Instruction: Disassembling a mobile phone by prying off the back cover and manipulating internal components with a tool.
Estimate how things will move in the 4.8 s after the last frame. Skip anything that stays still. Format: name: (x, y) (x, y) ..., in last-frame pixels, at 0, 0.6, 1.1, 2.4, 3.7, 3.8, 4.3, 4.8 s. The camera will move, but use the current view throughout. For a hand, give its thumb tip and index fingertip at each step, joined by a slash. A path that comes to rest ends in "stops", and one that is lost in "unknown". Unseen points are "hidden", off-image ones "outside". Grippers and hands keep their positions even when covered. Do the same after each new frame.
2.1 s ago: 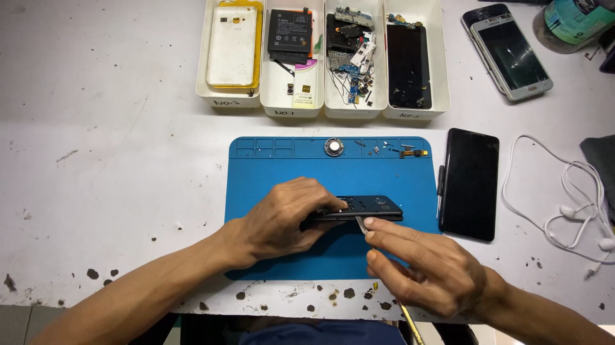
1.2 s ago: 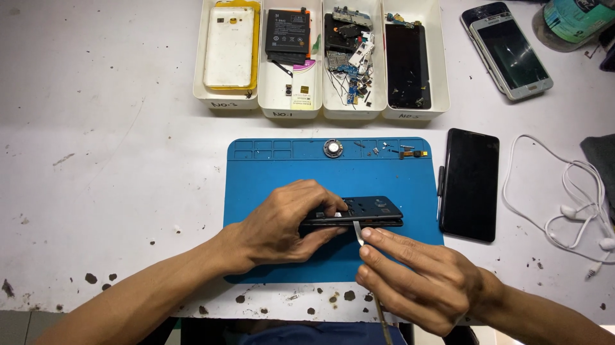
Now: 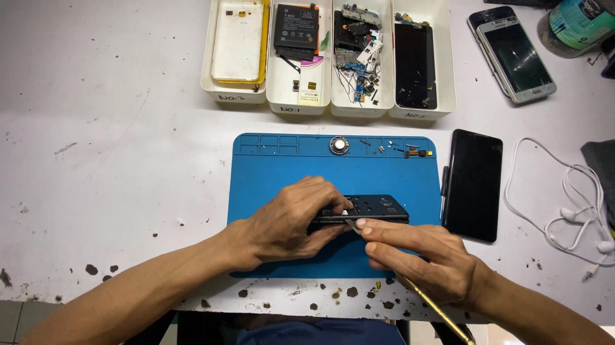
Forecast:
gold-handled metal pry tool: (413, 286) (409, 286) (395, 289) (435, 276) (426, 280) (432, 279) (412, 279) (397, 288)
left hand: (350, 225)/(340, 213) (348, 222)/(333, 216) (351, 223)/(338, 213) (350, 227)/(337, 218) (351, 227)/(340, 217) (352, 230)/(342, 216) (330, 222)/(349, 204) (326, 217)/(348, 202)
right hand: (382, 253)/(377, 241) (372, 255)/(370, 246) (363, 258)/(366, 248) (370, 253)/(363, 243) (367, 255)/(357, 245) (368, 252)/(357, 242) (364, 255)/(359, 243) (362, 265)/(350, 253)

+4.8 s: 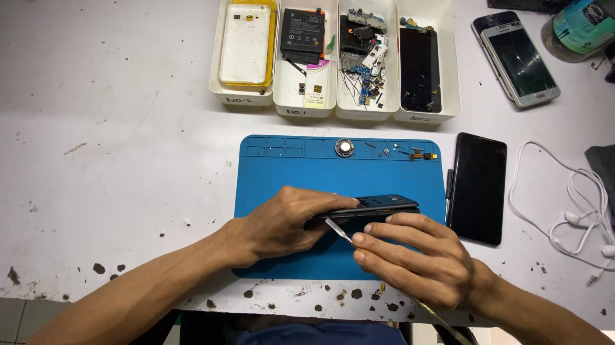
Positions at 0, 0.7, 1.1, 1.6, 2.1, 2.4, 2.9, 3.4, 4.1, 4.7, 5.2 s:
black Xiaomi phone body: (363, 209) (357, 227) (353, 222) (353, 206) (353, 203) (353, 203) (353, 202) (356, 200) (359, 216) (357, 241) (333, 206)
black phone back frame: (372, 202) (364, 225) (360, 220) (357, 205) (357, 203) (357, 203) (357, 202) (359, 199) (362, 211) (357, 241) (333, 206)
gold-handled metal pry tool: (404, 288) (435, 190) (403, 212) (404, 203) (404, 201) (405, 202) (405, 201) (408, 199) (412, 191) (471, 132) (512, 187)
left hand: (332, 219)/(355, 204) (328, 249)/(337, 236) (324, 243)/(338, 224) (327, 233)/(339, 186) (315, 230)/(333, 175) (317, 230)/(331, 178) (317, 227)/(329, 179) (332, 240)/(337, 185) (334, 209)/(346, 208) (322, 227)/(356, 215) (332, 234)/(338, 182)
right hand: (369, 266)/(357, 253) (420, 196)/(410, 186) (392, 254)/(384, 194) (393, 236)/(389, 179) (393, 229)/(387, 175) (393, 230)/(390, 176) (393, 228)/(389, 173) (402, 214)/(393, 161) (400, 199)/(399, 157) (475, 150)/(456, 149) (473, 196)/(458, 183)

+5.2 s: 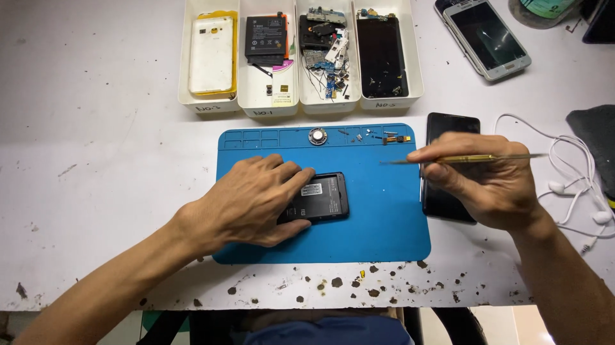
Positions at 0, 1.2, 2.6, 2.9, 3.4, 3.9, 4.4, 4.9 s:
black Xiaomi phone body: (306, 198) (310, 195) (316, 198) (316, 197) (319, 198) (319, 194) (316, 191) (317, 187)
black phone back frame: (306, 198) (310, 195) (316, 198) (316, 197) (319, 198) (319, 194) (316, 191) (317, 187)
gold-handled metal pry tool: (463, 158) (414, 242) (384, 247) (384, 244) (373, 222) (388, 236) (388, 237) (375, 235)
left hand: (308, 225)/(309, 174) (309, 216)/(305, 188) (321, 224)/(305, 189) (323, 225)/(306, 188) (323, 225)/(307, 187) (323, 222)/(307, 187) (316, 213)/(307, 187) (315, 207)/(307, 188)
right hand: (428, 172)/(412, 160) (407, 247)/(395, 222) (386, 261)/(384, 233) (389, 265)/(382, 236) (396, 236)/(405, 254) (395, 257)/(389, 226) (385, 240)/(385, 221) (372, 243)/(374, 219)

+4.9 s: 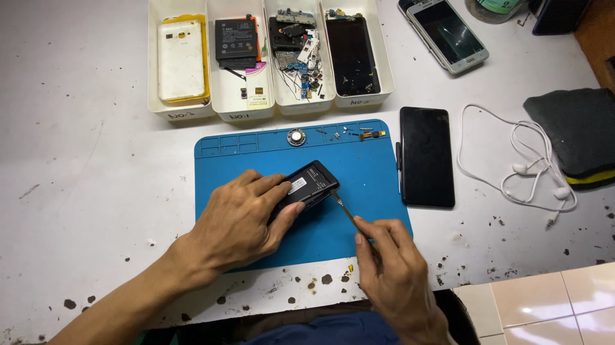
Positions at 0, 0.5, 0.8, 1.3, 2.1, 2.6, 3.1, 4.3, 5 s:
black Xiaomi phone body: (300, 189) (302, 194) (302, 193) (303, 195) (314, 185) (318, 186) (308, 193) (315, 210) (315, 210)
black phone back frame: (300, 189) (302, 194) (302, 193) (303, 195) (314, 185) (318, 186) (308, 193) (315, 210) (315, 210)
gold-handled metal pry tool: (360, 230) (395, 197) (391, 192) (384, 201) (378, 205) (379, 200) (402, 211) (410, 208) (420, 197)
left hand: (300, 208)/(290, 190) (300, 213)/(291, 194) (300, 212)/(291, 194) (306, 218)/(290, 193) (330, 212)/(332, 178) (332, 208)/(333, 178) (326, 218)/(317, 158) (315, 236)/(326, 186) (329, 244)/(331, 190)
right hand: (358, 238)/(358, 215) (394, 204)/(392, 191) (390, 199)/(391, 186) (387, 207)/(388, 197) (382, 216)/(381, 202) (383, 211)/(384, 199) (406, 220)/(408, 202) (403, 217)/(412, 201) (404, 206)/(411, 191)

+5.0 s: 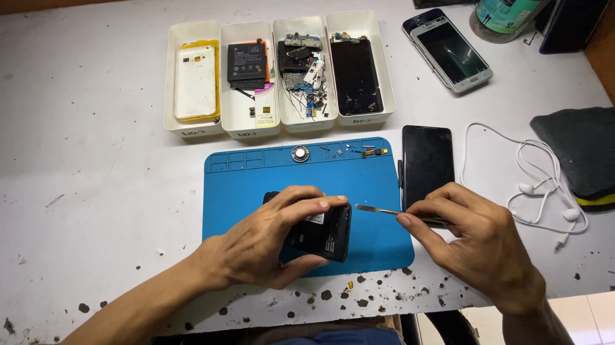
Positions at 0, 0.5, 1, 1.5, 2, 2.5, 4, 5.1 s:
black Xiaomi phone body: (311, 227) (307, 219) (307, 222) (317, 225) (315, 228) (315, 231) (303, 221) (290, 220)
black phone back frame: (311, 227) (307, 219) (307, 222) (317, 225) (315, 228) (315, 231) (303, 221) (296, 217)
gold-handled metal pry tool: (418, 217) (396, 200) (368, 171) (365, 175) (356, 191) (366, 181) (376, 178) (299, 194)
left hand: (325, 260)/(326, 209) (317, 253)/(332, 184) (309, 248)/(312, 199) (306, 251)/(313, 206) (299, 250)/(319, 211) (300, 246)/(312, 216) (270, 220)/(310, 192) (253, 239)/(260, 195)
right hand: (402, 225)/(410, 210) (399, 211)/(398, 195) (376, 182)/(371, 171) (378, 189)/(376, 181) (369, 203)/(366, 196) (363, 206)/(371, 197) (396, 186)/(382, 169) (320, 249)/(310, 185)

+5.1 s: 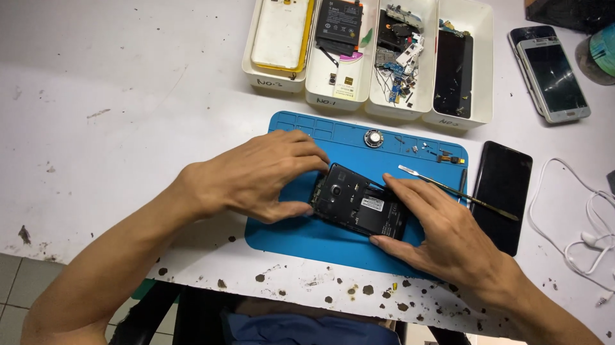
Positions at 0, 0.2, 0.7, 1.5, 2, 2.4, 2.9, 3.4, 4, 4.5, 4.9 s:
black Xiaomi phone body: (354, 204) (355, 208) (350, 212) (357, 207) (358, 206) (358, 206) (358, 204) (354, 209) (363, 209) (365, 209) (368, 209)
black phone back frame: (359, 202) (361, 202) (365, 201) (404, 211) (440, 216) (441, 220) (443, 220) (453, 191) (458, 187) (460, 188) (460, 191)
left hand: (310, 213)/(327, 170) (314, 216)/(331, 174) (308, 214)/(332, 175) (311, 225)/(329, 166) (313, 222)/(332, 171) (312, 214)/(327, 173) (312, 210)/(326, 171) (311, 193)/(343, 170) (317, 183)/(356, 165) (320, 182)/(354, 172) (327, 183)/(362, 171)
right hand: (375, 242)/(387, 174) (377, 243)/(389, 174) (379, 244)/(392, 174) (402, 256)/(408, 188) (419, 260)/(416, 191) (420, 260)/(419, 193) (419, 258)/(419, 193) (431, 242)/(424, 181) (435, 242)/(433, 171) (441, 245)/(433, 176) (445, 243)/(430, 174)

